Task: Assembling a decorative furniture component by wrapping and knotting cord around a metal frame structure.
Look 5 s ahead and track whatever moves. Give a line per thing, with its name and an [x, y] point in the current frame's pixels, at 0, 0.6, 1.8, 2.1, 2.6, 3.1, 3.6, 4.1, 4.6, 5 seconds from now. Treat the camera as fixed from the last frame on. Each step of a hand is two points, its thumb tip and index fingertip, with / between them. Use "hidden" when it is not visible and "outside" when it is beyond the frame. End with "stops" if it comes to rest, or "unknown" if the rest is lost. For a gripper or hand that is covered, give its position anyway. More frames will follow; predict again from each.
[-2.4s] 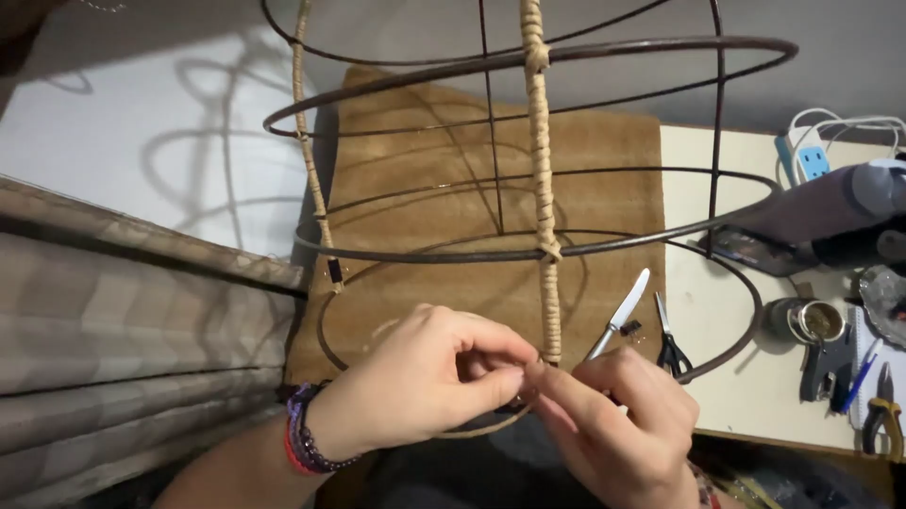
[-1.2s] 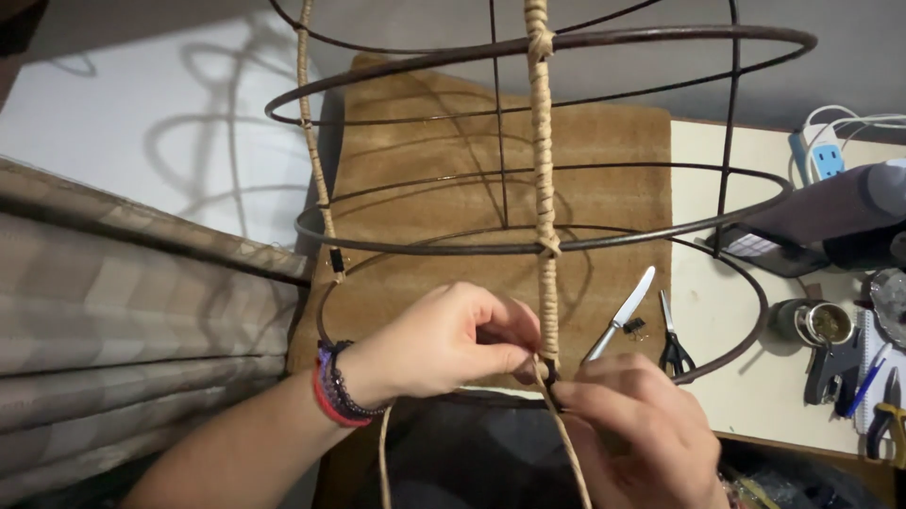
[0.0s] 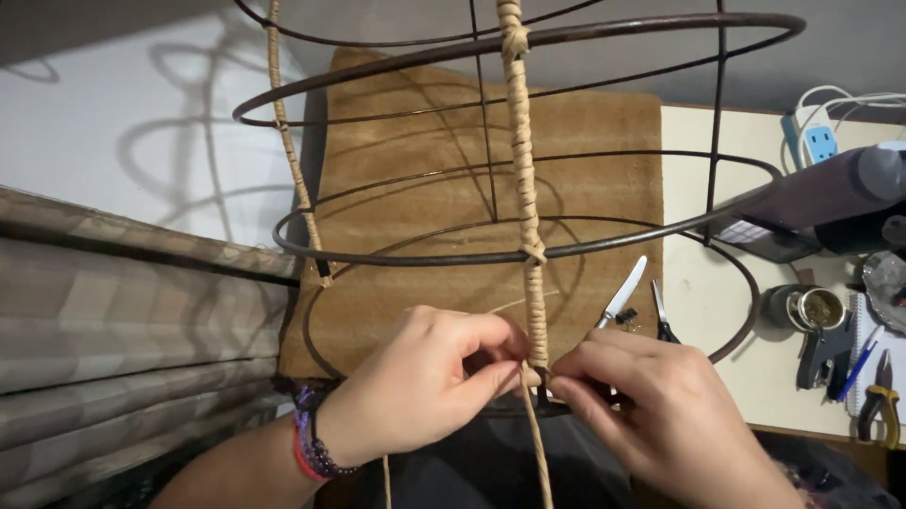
dark metal ring frame: [521, 173] [514, 171] [514, 171] [519, 168] [518, 173] [517, 171] [522, 172] [522, 170] [509, 171] [502, 178]
tan wrapping cord: [529, 389] [509, 383] [497, 383] [505, 383] [497, 382] [505, 383] [520, 384] [527, 388] [524, 397] [541, 394]
left hand: [526, 373]/[532, 378] [527, 365]/[527, 367] [507, 382]/[498, 374] [510, 370]/[501, 379] [522, 372]/[497, 384] [512, 372]/[491, 384] [510, 374]/[499, 384] [509, 375]/[490, 388] [506, 379]/[500, 363] [510, 395]/[513, 381]
right hand: [556, 386]/[555, 386] [550, 372]/[555, 382] [563, 365]/[560, 376] [560, 363]/[560, 376] [550, 360]/[554, 370] [549, 366]/[549, 364] [531, 379]/[536, 365] [530, 361]/[550, 373] [533, 356]/[531, 366] [529, 354]/[531, 364]

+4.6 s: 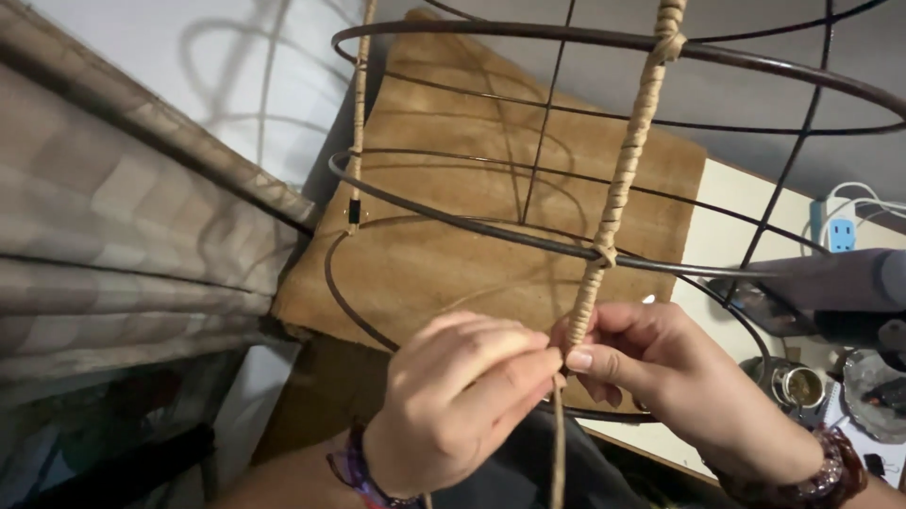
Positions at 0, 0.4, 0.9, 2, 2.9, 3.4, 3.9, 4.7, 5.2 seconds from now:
dark metal ring frame: [602, 177] [598, 181] [602, 182] [609, 177] [599, 146] [601, 102] [594, 101] [572, 116] [608, 99]
tan wrapping cord: [558, 393] [576, 395] [587, 391] [566, 370] [578, 382] [590, 383] [601, 358] [553, 365] [579, 359]
left hand: [559, 371]/[556, 354] [562, 386]/[562, 375] [570, 414]/[565, 367] [560, 385]/[581, 381] [561, 372]/[565, 387] [574, 371]/[569, 382] [578, 371]/[570, 386] [567, 385]/[531, 309] [575, 375]/[535, 351]
right hand: [564, 358]/[558, 367] [564, 355]/[560, 365] [584, 416]/[567, 357] [581, 368]/[574, 348] [608, 396]/[602, 391] [616, 405]/[625, 397] [635, 353]/[669, 387] [543, 338]/[604, 366] [604, 317]/[658, 319]

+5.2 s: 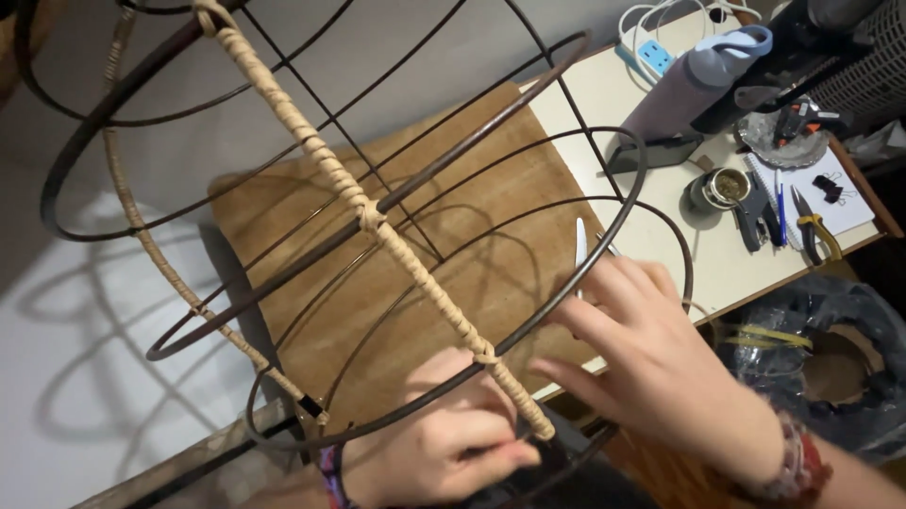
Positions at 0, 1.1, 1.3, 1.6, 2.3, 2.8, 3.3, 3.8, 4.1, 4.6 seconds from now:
dark metal ring frame: [375, 219] [372, 213] [369, 213] [370, 211] [369, 199] [365, 196] [378, 211] [384, 211] [372, 195] [363, 194]
tan wrapping cord: [535, 430] [576, 429] [593, 410] [566, 387] [561, 403] [596, 318] [546, 456] [660, 483] [658, 440] [578, 372]
left hand: [540, 455]/[502, 451] [557, 436]/[565, 427] [548, 428]/[558, 425] [549, 428]/[540, 425] [567, 428]/[575, 403] [572, 434]/[533, 433] [546, 504]/[521, 491] [514, 387]/[511, 404] [561, 417]/[558, 397] [561, 417]/[548, 406]
right hand: [529, 363]/[564, 329] [622, 451]/[636, 472] [642, 388]/[612, 389] [575, 360]/[619, 362] [542, 351]/[589, 341] [675, 297]/[689, 275] [550, 476]/[577, 457] [635, 464]/[606, 436] [628, 395]/[618, 389] [577, 342]/[578, 342]

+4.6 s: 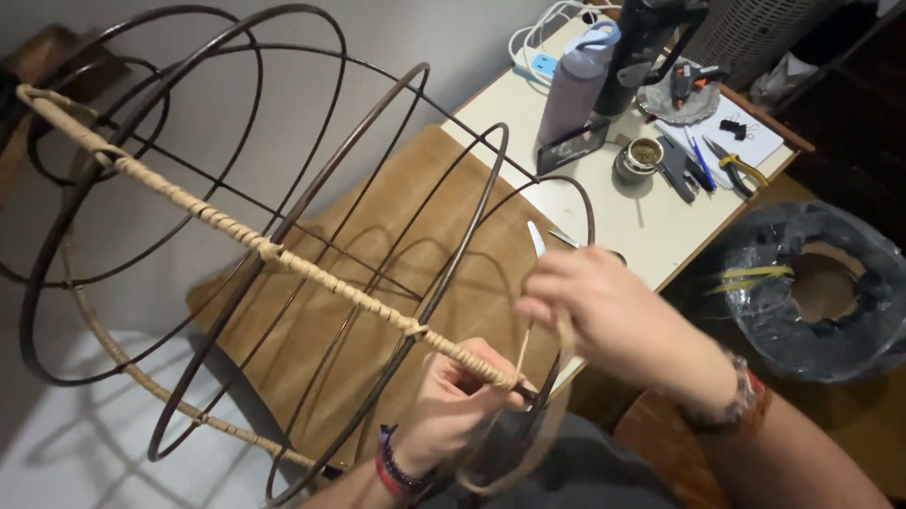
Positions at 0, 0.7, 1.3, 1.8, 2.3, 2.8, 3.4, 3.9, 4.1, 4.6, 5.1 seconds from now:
dark metal ring frame: [294, 252] [286, 251] [266, 281] [206, 328] [234, 326] [246, 322] [274, 310] [250, 325] [252, 322] [244, 315] [253, 309]
tan wrapping cord: [527, 346] [498, 336] [447, 405] [378, 410] [355, 442] [453, 359] [446, 312] [458, 324] [429, 344] [414, 388] [419, 317]
left hand: [522, 391]/[511, 385] [517, 397]/[494, 403] [446, 466]/[451, 459] [397, 471]/[404, 461] outside/[404, 467] [432, 387]/[404, 354] [423, 381]/[425, 340] [420, 390]/[409, 424] [405, 437]/[410, 440] [382, 433]/[411, 392] [410, 389]/[425, 346]
right hand: [513, 320]/[522, 322] [519, 295]/[528, 275] [483, 441]/[505, 410] [412, 431]/[400, 394] [377, 400]/[422, 387] [413, 362]/[437, 355] [434, 281]/[463, 291] [419, 338]/[405, 253] [422, 334]/[448, 296] [410, 391]/[439, 373] [426, 314]/[421, 321]

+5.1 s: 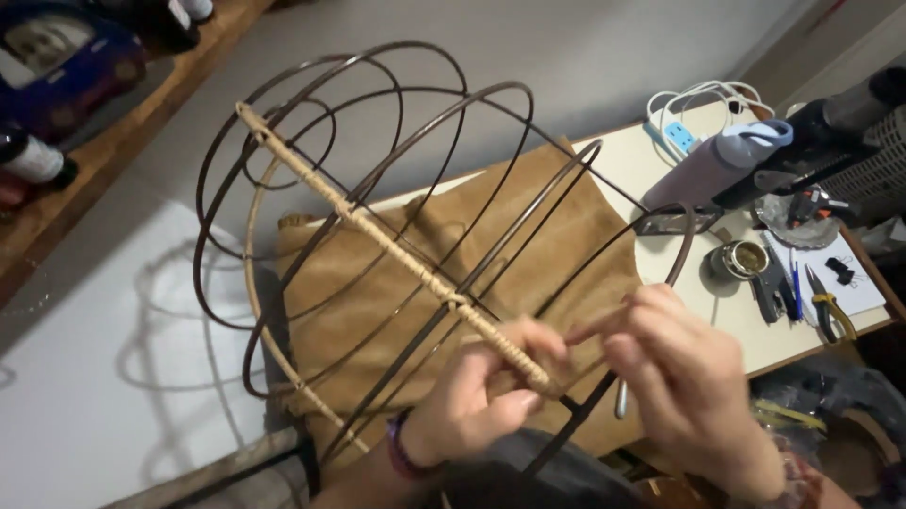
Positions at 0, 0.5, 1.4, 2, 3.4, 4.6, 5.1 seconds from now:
dark metal ring frame: [418, 259] [424, 259] [415, 249] [437, 247] [439, 244] [445, 242] [447, 245]
tan wrapping cord: [587, 336] [622, 316] [559, 410] [612, 341] [525, 323] [627, 337] [588, 372]
left hand: [534, 397]/[564, 363] [552, 388]/[577, 376] [552, 474]/[593, 457] [557, 399]/[554, 352] [569, 465]/[593, 448] [589, 361]/[617, 341] [587, 376]/[587, 387]
right hand: [609, 338]/[577, 339] [621, 285]/[632, 301] [546, 414]/[567, 384] [623, 307]/[609, 329] [585, 415]/[597, 394] [653, 224]/[637, 273] [613, 251]/[634, 263]

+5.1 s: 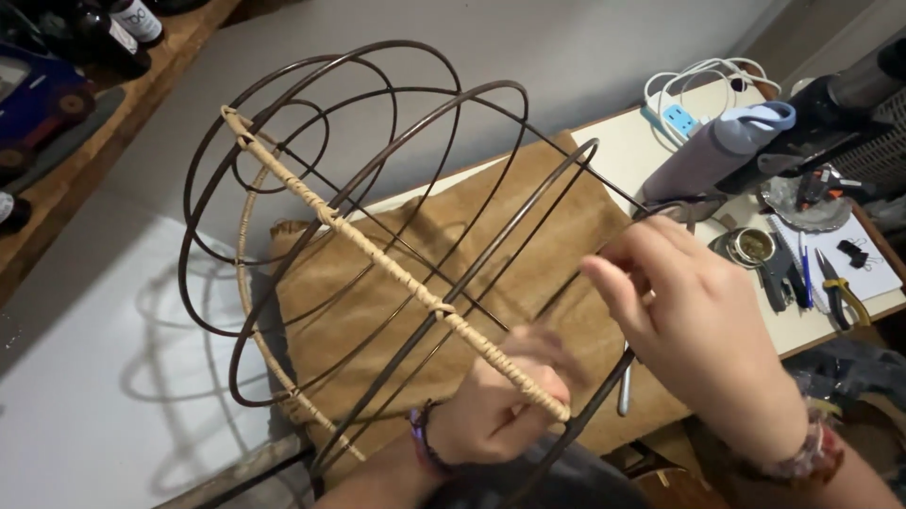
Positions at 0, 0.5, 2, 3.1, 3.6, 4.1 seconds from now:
dark metal ring frame: [413, 266] [419, 281] [424, 298] [530, 284] [484, 281] [482, 350]
tan wrapping cord: [563, 396] [554, 425] [585, 465] outside outside outside
left hand: [560, 402]/[564, 410] [554, 422]/[552, 440] [584, 482]/[599, 486] outside outside outside
right hand: [588, 265]/[611, 277] [587, 431]/[568, 405] [389, 270]/[435, 224] [620, 400]/[684, 367] outside outside

